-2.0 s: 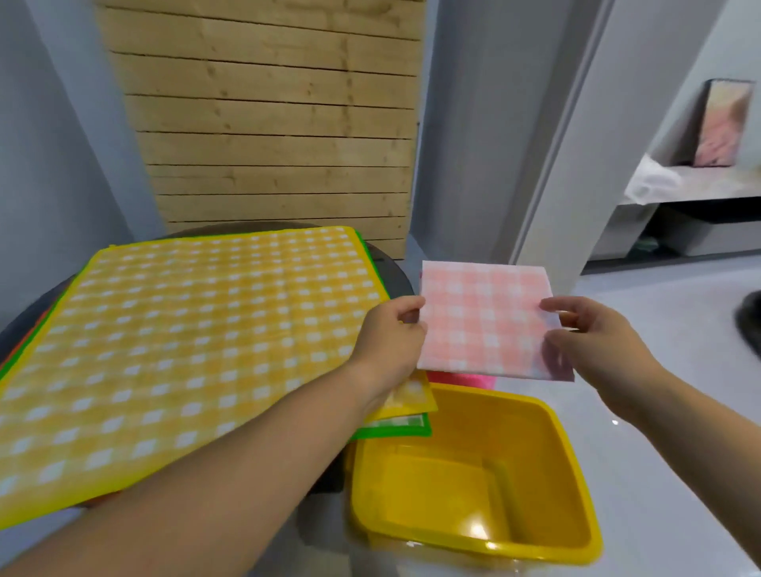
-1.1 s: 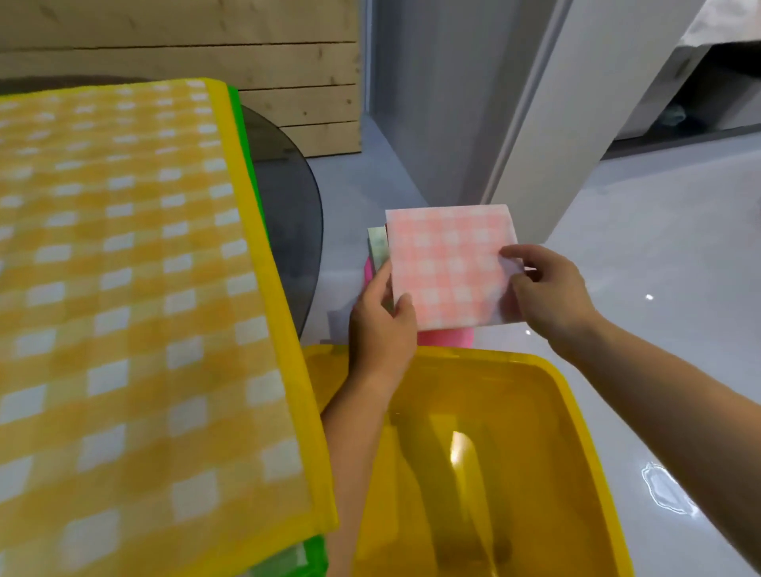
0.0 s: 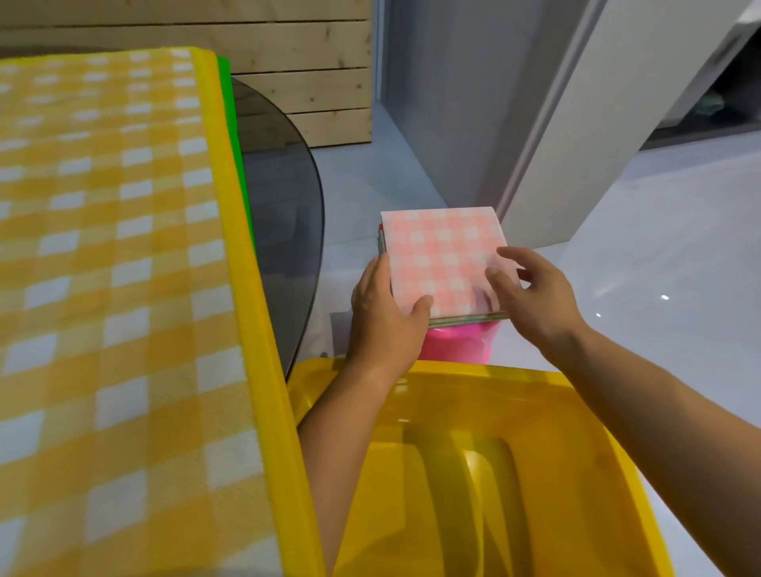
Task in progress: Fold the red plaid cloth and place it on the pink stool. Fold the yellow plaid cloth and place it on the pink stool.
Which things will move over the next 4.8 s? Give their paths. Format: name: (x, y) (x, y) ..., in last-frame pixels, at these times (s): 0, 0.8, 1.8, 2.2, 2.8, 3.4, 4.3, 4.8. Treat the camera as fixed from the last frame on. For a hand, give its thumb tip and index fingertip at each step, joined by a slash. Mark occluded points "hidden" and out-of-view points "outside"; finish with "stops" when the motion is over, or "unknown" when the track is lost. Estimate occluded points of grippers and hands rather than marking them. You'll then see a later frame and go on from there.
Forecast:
yellow plaid cloth: (101, 262) (101, 262) (101, 262) hidden hidden outside outside outside

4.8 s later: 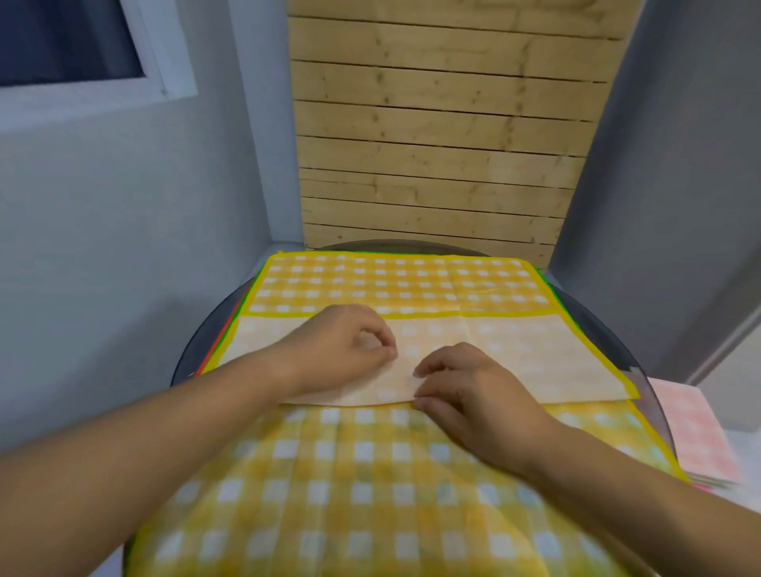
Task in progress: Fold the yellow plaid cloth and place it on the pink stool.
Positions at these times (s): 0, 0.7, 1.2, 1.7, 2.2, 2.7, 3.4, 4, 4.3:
yellow plaid cloth: (410, 333) (412, 376) (411, 373) (412, 379) (416, 373) (409, 371) (408, 378) (413, 375) (419, 370)
left hand: (392, 349)/(395, 352) (387, 497)/(404, 436) (400, 477)/(397, 402) (223, 443)/(224, 383) (370, 416)/(390, 378) (414, 413)/(408, 364) (420, 407)/(412, 360) (421, 405)/(416, 359) (421, 401)/(411, 347)
right hand: (419, 400)/(417, 406) (427, 499)/(419, 436) (422, 475)/(424, 411) (424, 474)/(424, 414) (424, 474)/(421, 413) (553, 453)/(536, 396) (458, 287)/(472, 275) (458, 267)/(471, 274) (481, 259)/(493, 273)

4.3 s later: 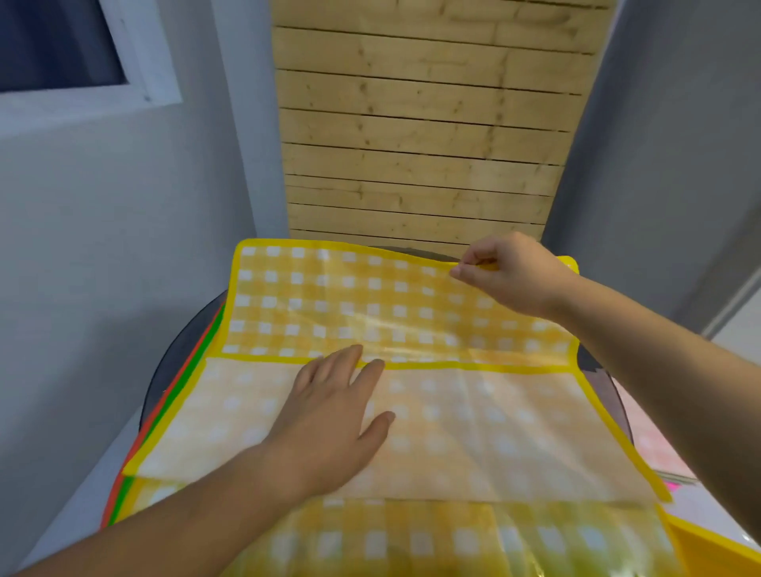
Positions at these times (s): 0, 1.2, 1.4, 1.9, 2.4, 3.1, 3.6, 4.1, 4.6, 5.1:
yellow plaid cloth: (398, 375) (403, 436) (406, 438) (404, 439) (402, 433) (404, 430) (399, 431) (405, 431) stops
left hand: (392, 405)/(386, 353) (408, 511)/(419, 431) (406, 512)/(416, 430) (408, 513)/(415, 431) (412, 507)/(409, 427) (370, 399)/(333, 353) (293, 373)/(240, 345) (413, 421)/(404, 366) (419, 428)/(408, 369) (419, 422)/(402, 365)
right hand: (452, 267)/(463, 280) (483, 521)/(485, 519) (478, 528)/(479, 526) (480, 498)/(467, 499) (424, 417)/(425, 367) (425, 416)/(431, 361) (425, 415)/(429, 363) (424, 417)/(429, 363) (536, 410)/(553, 372) (541, 410)/(577, 371)

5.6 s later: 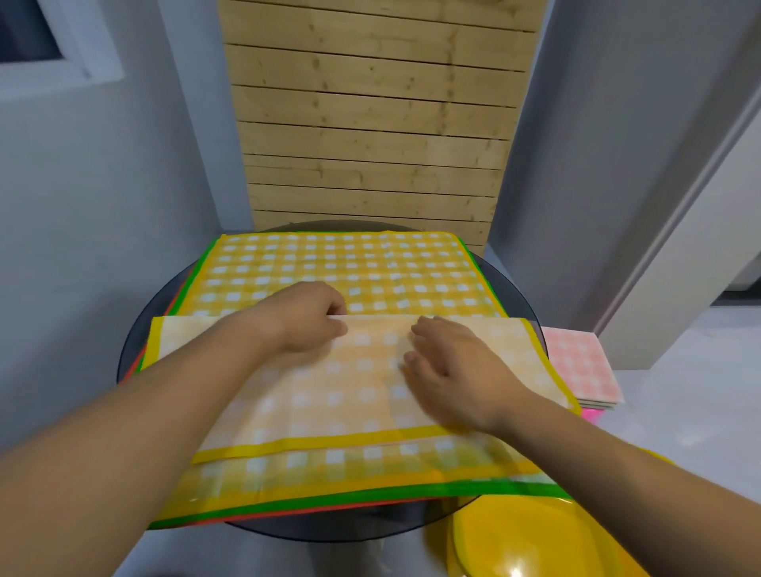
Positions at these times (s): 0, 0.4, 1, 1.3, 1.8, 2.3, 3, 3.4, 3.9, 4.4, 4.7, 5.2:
yellow plaid cloth: (351, 375) (356, 348) (356, 352) (356, 358) (354, 357) (353, 359) (354, 334) (362, 330) (354, 325) (355, 334) stops
left hand: (342, 323)/(332, 332) (317, 322)/(315, 330) (359, 378)/(352, 334) (367, 483)/(377, 399) (361, 543)/(388, 439) outside/(375, 420) (317, 385)/(331, 369) (320, 371)/(324, 341) (318, 365)/(315, 319) (356, 394)/(332, 358) (354, 394)/(333, 360) (324, 404)/(329, 360)
right hand: (413, 350)/(420, 343) (408, 360)/(406, 370) (401, 450)/(398, 427) (411, 532)/(405, 474) (414, 548)/(398, 488) (413, 499)/(403, 479) (416, 309)/(410, 308) (413, 359)/(424, 327) (411, 361)/(404, 363) (376, 391)/(404, 369) (365, 395)/(399, 365) (422, 393)/(415, 368)

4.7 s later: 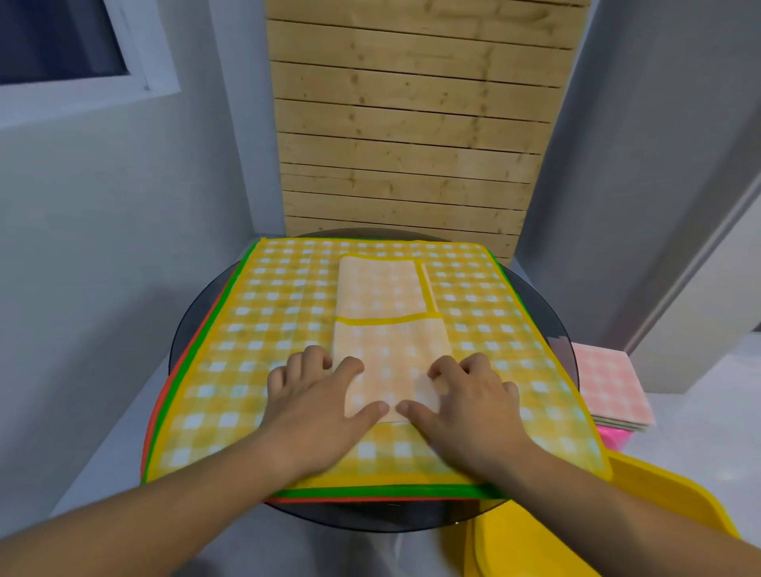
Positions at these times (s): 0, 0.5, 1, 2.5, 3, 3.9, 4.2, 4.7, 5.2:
yellow plaid cloth: (389, 337) (388, 339) (387, 340) (415, 325) (412, 303) (407, 339) stops
left hand: (387, 394)/(366, 361) (358, 402)/(362, 360) (371, 423)/(377, 367) (366, 353)/(371, 330) (368, 327)/(353, 340) (404, 356)/(373, 326) (404, 363)/(369, 323) (369, 357)/(365, 320) (373, 331)/(350, 323)
right hand: (397, 395)/(430, 369) (451, 398)/(444, 373) (429, 417)/(430, 384) (475, 292)/(457, 306) (451, 334)/(459, 316) (426, 363)/(444, 342) (419, 364)/(445, 347) (462, 359)/(450, 343) (468, 331)/(472, 322)

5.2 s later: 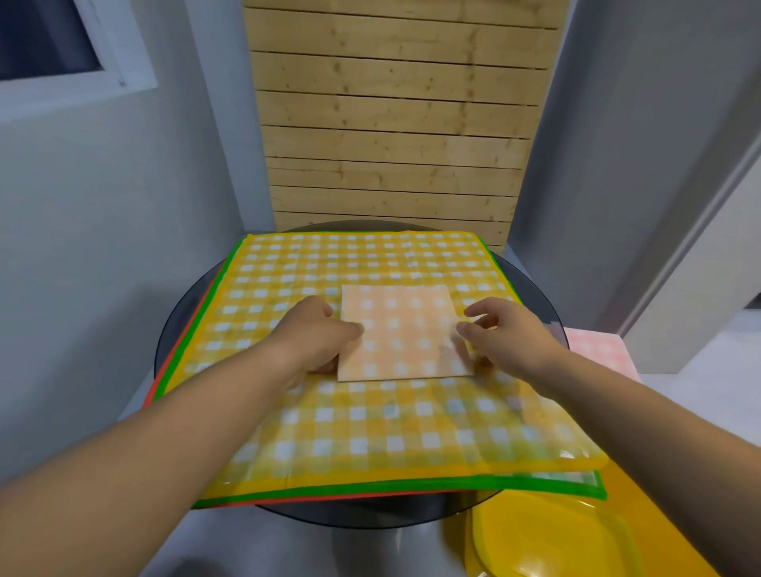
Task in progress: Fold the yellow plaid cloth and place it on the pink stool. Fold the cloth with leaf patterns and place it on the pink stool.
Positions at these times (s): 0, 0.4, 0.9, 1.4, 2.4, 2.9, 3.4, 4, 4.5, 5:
yellow plaid cloth: (402, 332) (406, 331) (520, 336) outside (599, 356) (596, 361) (606, 367) stops
left hand: (361, 324)/(338, 318) (362, 335)/(340, 321) (457, 339)/(452, 330) (701, 401)/(707, 399) (572, 366)/(567, 354) (569, 368)/(555, 354) (638, 397)/(614, 376) (538, 340)/(542, 321) (345, 500)/(355, 447) (339, 482)/(345, 446)
right hand: (459, 320)/(463, 311) (450, 330)/(459, 310) (581, 343)/(580, 312) outside (636, 363)/(632, 353) (632, 370)/(637, 357) (693, 387)/(697, 377) (651, 358)/(643, 351) (382, 472)/(375, 437) (369, 492)/(365, 452)

